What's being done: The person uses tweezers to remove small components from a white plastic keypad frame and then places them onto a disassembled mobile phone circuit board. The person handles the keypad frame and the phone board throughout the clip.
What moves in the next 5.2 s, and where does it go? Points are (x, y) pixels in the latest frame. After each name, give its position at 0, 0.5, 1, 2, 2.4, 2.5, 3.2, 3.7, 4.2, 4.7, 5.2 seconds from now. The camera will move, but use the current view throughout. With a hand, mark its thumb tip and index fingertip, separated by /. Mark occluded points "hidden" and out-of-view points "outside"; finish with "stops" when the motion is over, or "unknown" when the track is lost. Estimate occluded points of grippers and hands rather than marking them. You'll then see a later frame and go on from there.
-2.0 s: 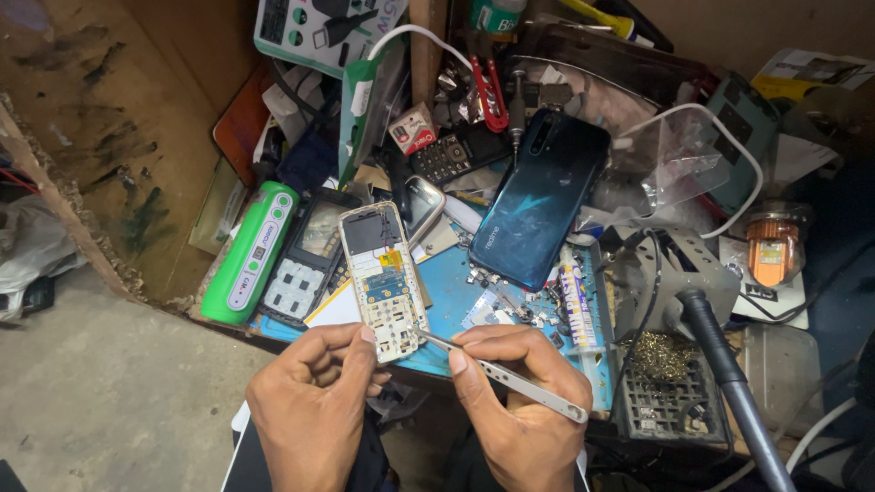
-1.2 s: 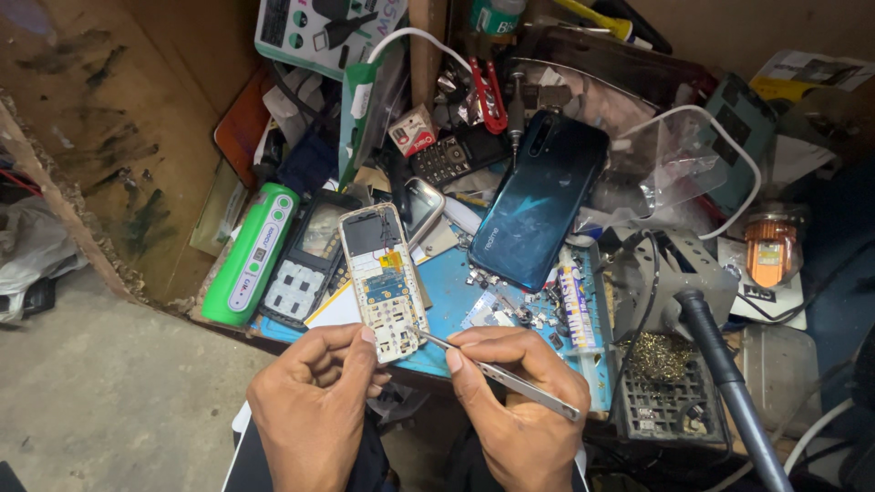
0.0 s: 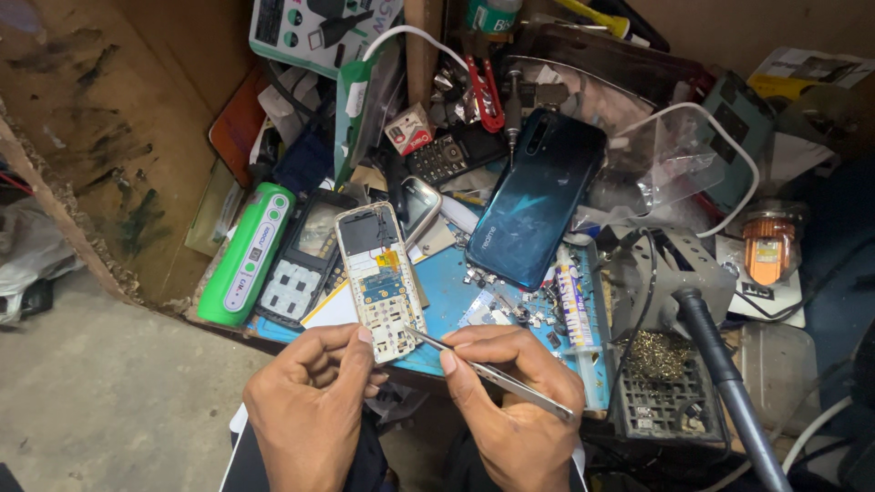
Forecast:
metal tweezers: (489, 373) (495, 374) (492, 372) (493, 374) (489, 372) (490, 372) (495, 374) (518, 363) (518, 357) (483, 342) (470, 355)
white plastic keypad frame: (390, 328) (390, 328) (389, 329) (390, 329) (390, 330) (391, 330) (391, 330) (389, 329) (364, 331) stops
left hand: (365, 335)/(368, 332) (365, 336)/(367, 332) (364, 336)/(367, 332) (365, 335)/(368, 332) (367, 335)/(369, 333) (367, 335)/(370, 334) (367, 336)/(369, 335) (363, 336)/(366, 334) (335, 341)/(344, 340) (344, 344)/(350, 342) (345, 343)/(350, 342)
right hand: (448, 359)/(461, 353) (451, 358)/(465, 353) (451, 357)/(461, 352) (449, 357)/(463, 352) (448, 357)/(459, 351) (448, 356)/(459, 352) (451, 356)/(464, 351) (482, 347)/(498, 343) (476, 344)/(484, 329) (462, 333)/(474, 323) (448, 358)/(456, 321)

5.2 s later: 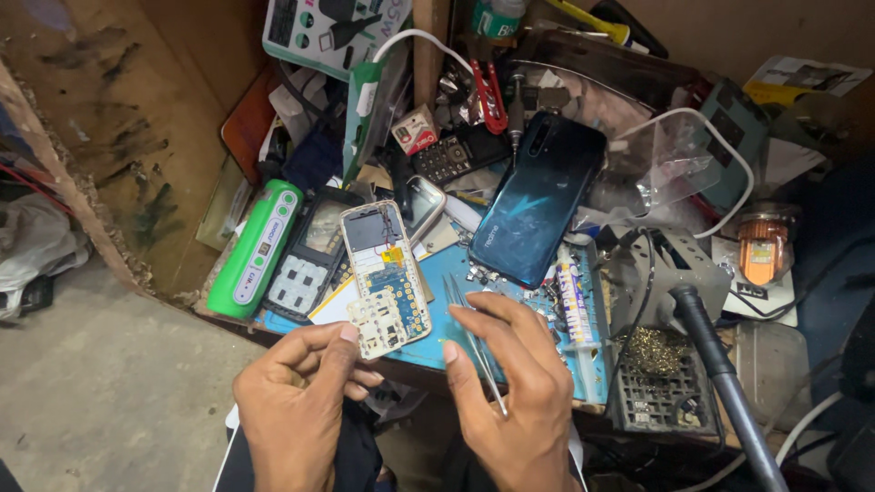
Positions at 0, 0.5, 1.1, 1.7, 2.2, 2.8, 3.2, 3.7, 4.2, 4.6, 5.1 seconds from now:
metal tweezers: (476, 344) (475, 349) (507, 342) (539, 343) (563, 343) (563, 342) (561, 349) (532, 354) (530, 358) (525, 356) (507, 362)
white plastic keypad frame: (376, 325) (360, 317) (348, 311) (409, 327) (480, 321) (485, 315) stops
disassembled white phone with blue circuit board: (386, 275) (386, 275) (386, 275) (386, 275) (386, 275) (386, 275) (386, 275) (386, 275) (389, 270) (379, 261) (423, 280)
left hand: (352, 334)/(357, 333) (336, 327)/(342, 327) (324, 323)/(332, 323) (385, 336)/(387, 333) (462, 317)/(459, 318) (465, 309)/(449, 300) (429, 311)/(409, 291) (371, 305)/(352, 316) (373, 297)/(358, 308) (361, 302)/(348, 295) (402, 332)/(367, 304)
right hand: (455, 347)/(463, 311) (460, 369)/(467, 337) (491, 355)/(496, 332) (528, 344)/(523, 321) (552, 348)/(547, 323) (553, 351)/(547, 326) (549, 356)/(545, 332) (522, 364)/(514, 342) (516, 365)/(512, 343) (516, 364)/(507, 340) (468, 350)/(462, 337)

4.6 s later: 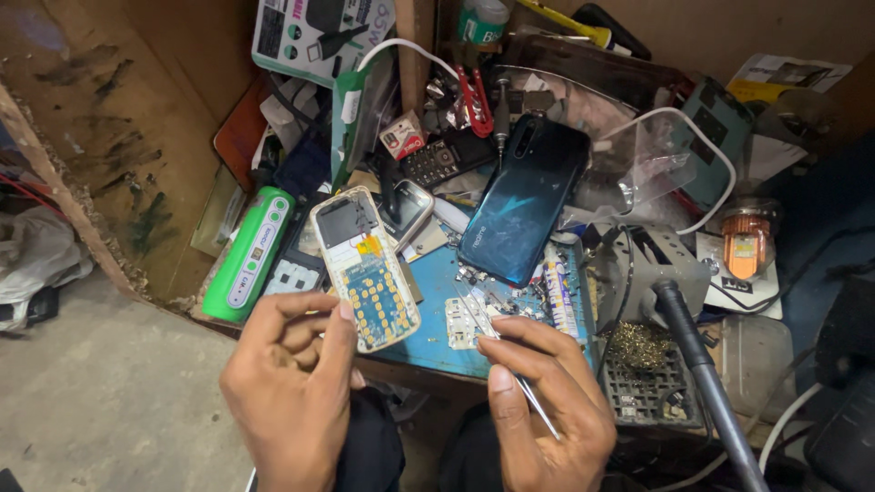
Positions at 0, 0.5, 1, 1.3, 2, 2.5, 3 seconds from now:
metal tweezers: (507, 361) (490, 366) (501, 394) (496, 395) (480, 362) (492, 362) (499, 366)
disassembled white phone with blue circuit board: (365, 269) (408, 287) (389, 338) (379, 338) (353, 308) (376, 319) (380, 320)
left hand: (347, 309)/(334, 303) (387, 339)/(353, 312) (332, 348)/(394, 291) (321, 347)/(391, 291) (309, 317)/(370, 287) (331, 320)/(389, 292) (330, 315)/(399, 289)
right hand: (498, 369)/(490, 345) (451, 356)/(446, 343) (461, 378)/(439, 380) (453, 384)/(438, 373) (487, 369)/(488, 350) (496, 377)/(530, 343) (509, 378)/(560, 321)

